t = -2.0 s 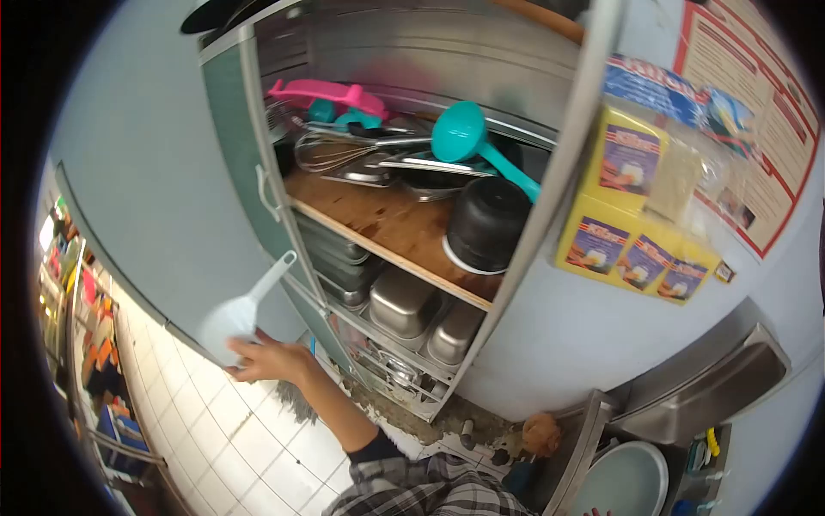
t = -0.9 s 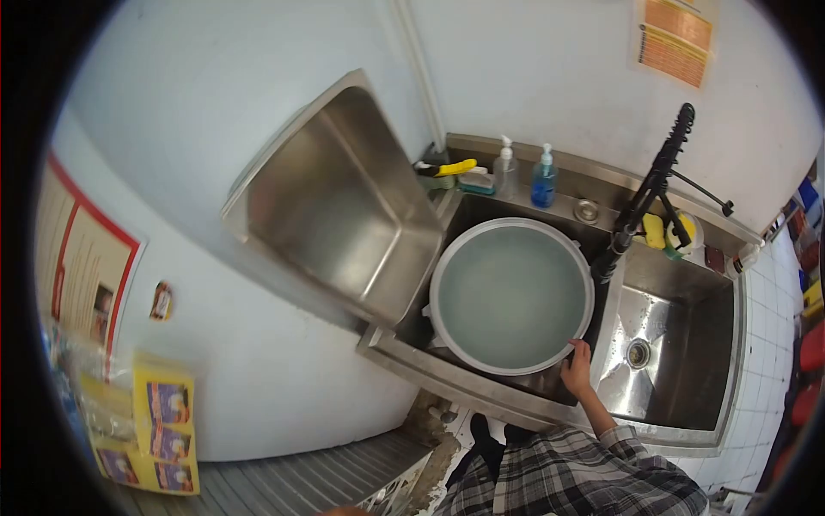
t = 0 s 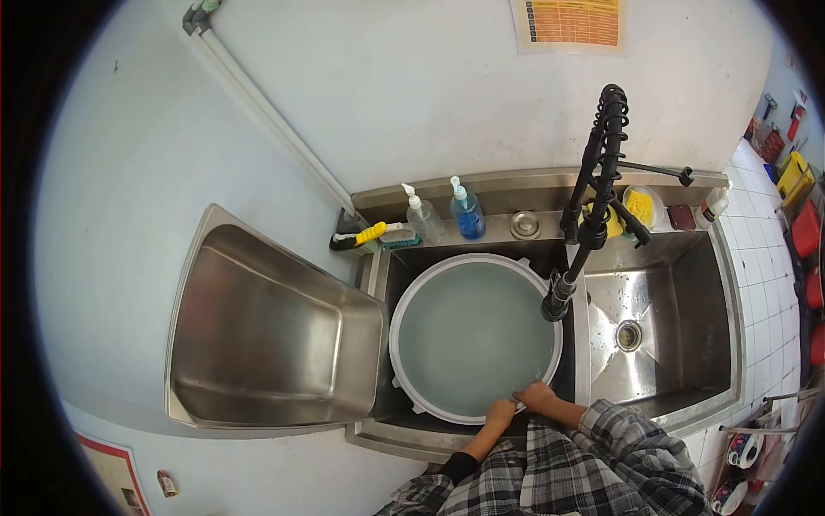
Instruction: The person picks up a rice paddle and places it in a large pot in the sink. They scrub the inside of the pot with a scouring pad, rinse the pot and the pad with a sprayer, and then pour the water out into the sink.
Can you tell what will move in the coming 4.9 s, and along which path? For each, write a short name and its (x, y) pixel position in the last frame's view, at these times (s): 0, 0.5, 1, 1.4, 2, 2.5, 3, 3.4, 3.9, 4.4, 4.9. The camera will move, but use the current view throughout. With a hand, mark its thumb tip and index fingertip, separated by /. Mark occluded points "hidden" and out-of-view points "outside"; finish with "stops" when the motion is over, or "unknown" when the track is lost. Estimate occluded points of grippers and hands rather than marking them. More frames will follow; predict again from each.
steel wool scouring pad: hidden hidden hidden hidden hidden hidden hidden (647, 215) (653, 188) (602, 313) (519, 373)
worn yellow sponge: (639, 206) (639, 206) (639, 206) (639, 206) (637, 206) (631, 211) (625, 215) (639, 200) stops
left hand: (505, 410)/(508, 405) (497, 417)/(499, 414) (495, 415)/(496, 408) (496, 417)/(497, 409) (494, 419)/(498, 410) (493, 421)/(499, 409) (494, 422)/(498, 409) (492, 422)/(497, 409) (493, 420)/(498, 408) (496, 419)/(501, 409) (502, 422)/(507, 412)
right hand: (523, 396)/(518, 392) (520, 401)/(511, 397) (522, 400)/(515, 396) (530, 400)/(522, 393) (647, 208)/(651, 198) (638, 222)/(633, 208) (637, 215)/(635, 206) (646, 201)/(644, 187) (664, 179)/(669, 170) (623, 307)/(626, 297) (529, 363)/(523, 354)

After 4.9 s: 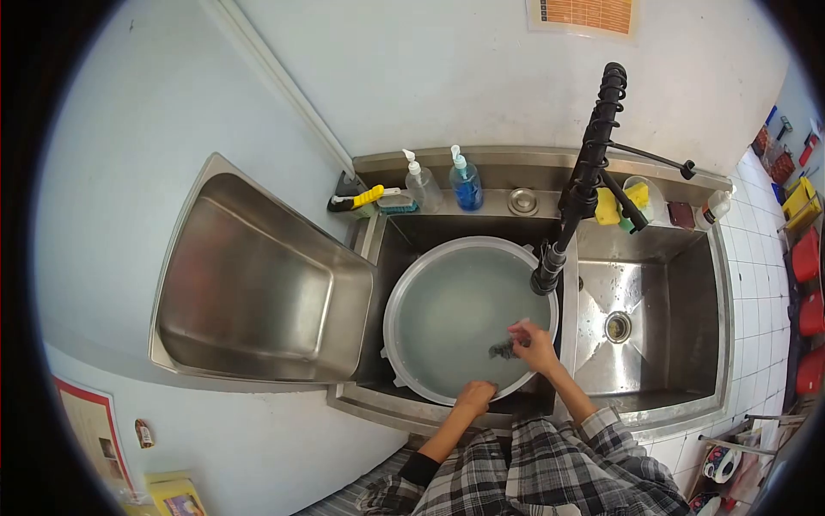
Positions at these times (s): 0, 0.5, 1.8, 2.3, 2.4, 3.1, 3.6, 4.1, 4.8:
steel wool scouring pad: (504, 348) (504, 360) (502, 355) (511, 367) (512, 368) (506, 361) (517, 374) (497, 383) (514, 364)
left hand: (483, 399)/(489, 389) (476, 387)/(486, 379) (467, 375)/(473, 366) (484, 393)/(491, 379) (487, 394)/(495, 380) (511, 373)/(507, 355) (513, 360)/(519, 364) (501, 368)/(487, 382) (494, 382)/(475, 386)
right hand: (514, 340)/(510, 329) (509, 365)/(504, 360) (516, 355)/(504, 351) (526, 366)/(517, 363) (528, 367)/(518, 365) (528, 361)/(515, 358) (531, 351)/(508, 343) (528, 362)/(502, 354) (516, 379)/(495, 368)

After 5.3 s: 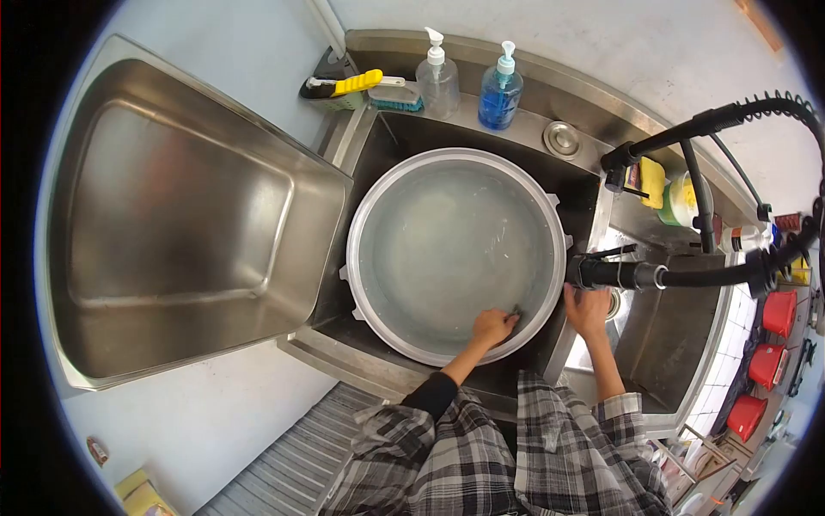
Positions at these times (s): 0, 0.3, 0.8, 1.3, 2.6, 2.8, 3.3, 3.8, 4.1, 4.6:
steel wool scouring pad: (514, 315) (513, 309) (505, 315) (532, 243) (475, 316) (530, 301) (464, 337) (469, 338) (472, 338) (369, 238)
left hand: (519, 313)/(506, 317) (523, 303)/(512, 304) (510, 308)/(502, 308) (535, 235)/(529, 239) (482, 318)/(473, 313) (530, 284)/(520, 282) (464, 324)/(458, 319) (401, 304)/(400, 303) (471, 337)/(461, 327) (377, 255)/(375, 250)
right hand: (564, 289)/(574, 267) (566, 270)/(599, 243) (570, 268)/(600, 240) (578, 267)/(599, 244) (583, 265)/(600, 242) (584, 264)/(600, 243) (571, 279)/(577, 262) (583, 270)/(588, 250) stops

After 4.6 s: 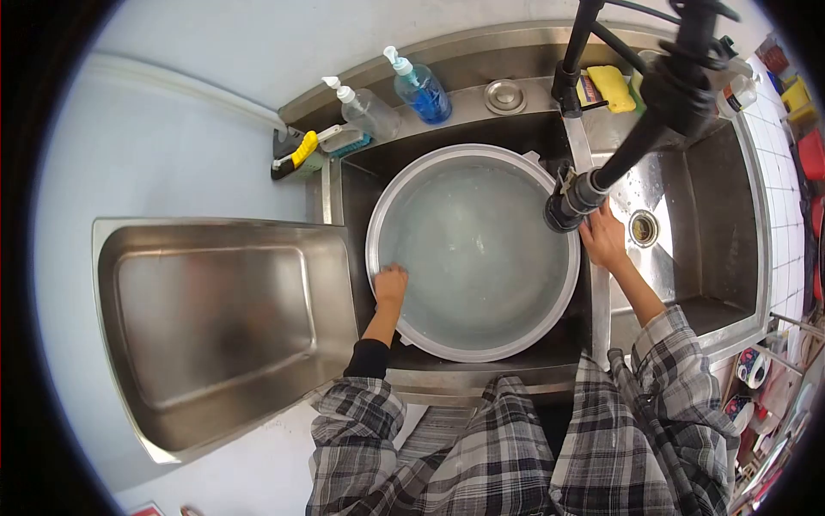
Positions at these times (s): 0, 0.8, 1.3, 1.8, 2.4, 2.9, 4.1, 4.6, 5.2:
steel wool scouring pad: (388, 268) (535, 297) (414, 286) (402, 271) (519, 336) (536, 186) (452, 173) (460, 161) (404, 278)
left hand: (401, 279)/(398, 276) (536, 298)/(525, 294) (409, 276)/(408, 276) (395, 271)/(394, 272) (519, 321)/(511, 320) (522, 178)/(528, 183) (443, 170)/(443, 168) (447, 161)/(448, 158) (399, 266)/(396, 267)

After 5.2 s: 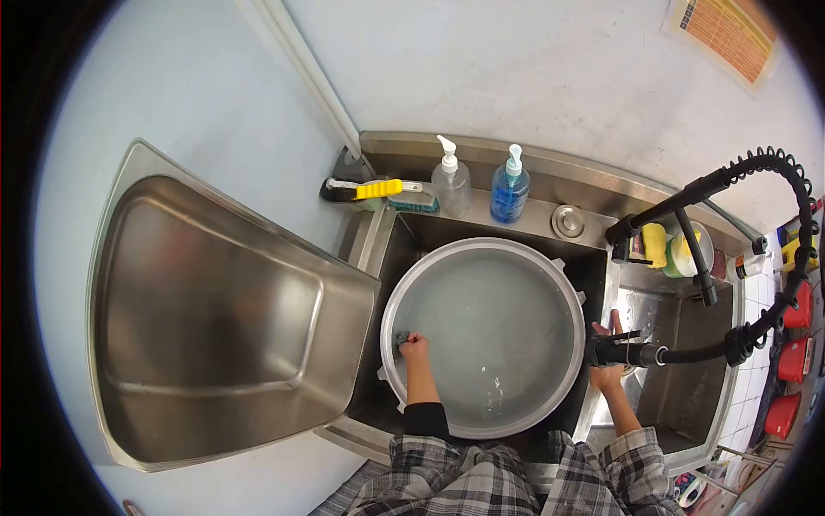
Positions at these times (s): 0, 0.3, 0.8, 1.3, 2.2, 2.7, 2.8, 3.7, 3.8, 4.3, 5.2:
steel wool scouring pad: (402, 341) (419, 292) (446, 271) (410, 358) (542, 310) (493, 403) hidden hidden hidden hidden hidden
left hand: (401, 327)/(399, 327) (422, 283)/(420, 282) (441, 267)/(439, 268) (406, 351)/(404, 351) (545, 306)/(542, 307) (490, 391)/(489, 387) (476, 389)/(474, 385) (479, 281)/(475, 284) (482, 282)/(479, 286) (534, 355)/(534, 351) (427, 331)/(424, 324)
right hand: (593, 337)/(596, 322) (594, 337)/(600, 316) (597, 338)/(601, 315) (591, 339)/(596, 316) (597, 338)/(597, 322) (597, 335)/(605, 314) (596, 335)/(610, 312) (594, 339)/(595, 321) stops

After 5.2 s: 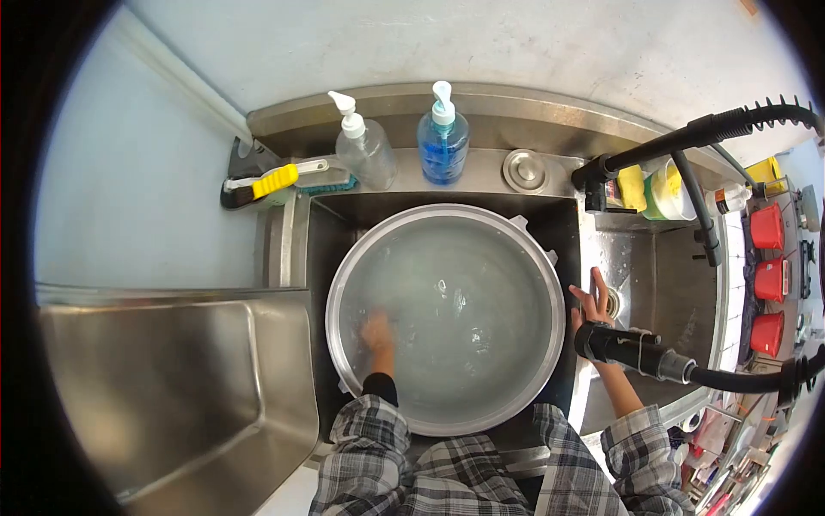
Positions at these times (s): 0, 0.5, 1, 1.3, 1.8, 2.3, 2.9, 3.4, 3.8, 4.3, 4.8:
steel wool scouring pad: hidden hidden (493, 351) (439, 360) (421, 269) (480, 341) (419, 282) (457, 325) (445, 312) (429, 295) (414, 278)
left hand: (383, 319)/(378, 312) (456, 251)/(453, 248) (487, 345)/(485, 339) (428, 348)/(427, 345) (415, 268)/(411, 268) (477, 346)/(476, 341) (410, 283)/(400, 279) (457, 324)/(455, 326) (461, 360)/(452, 350) (478, 292)/(475, 286) (414, 273)/(402, 265)

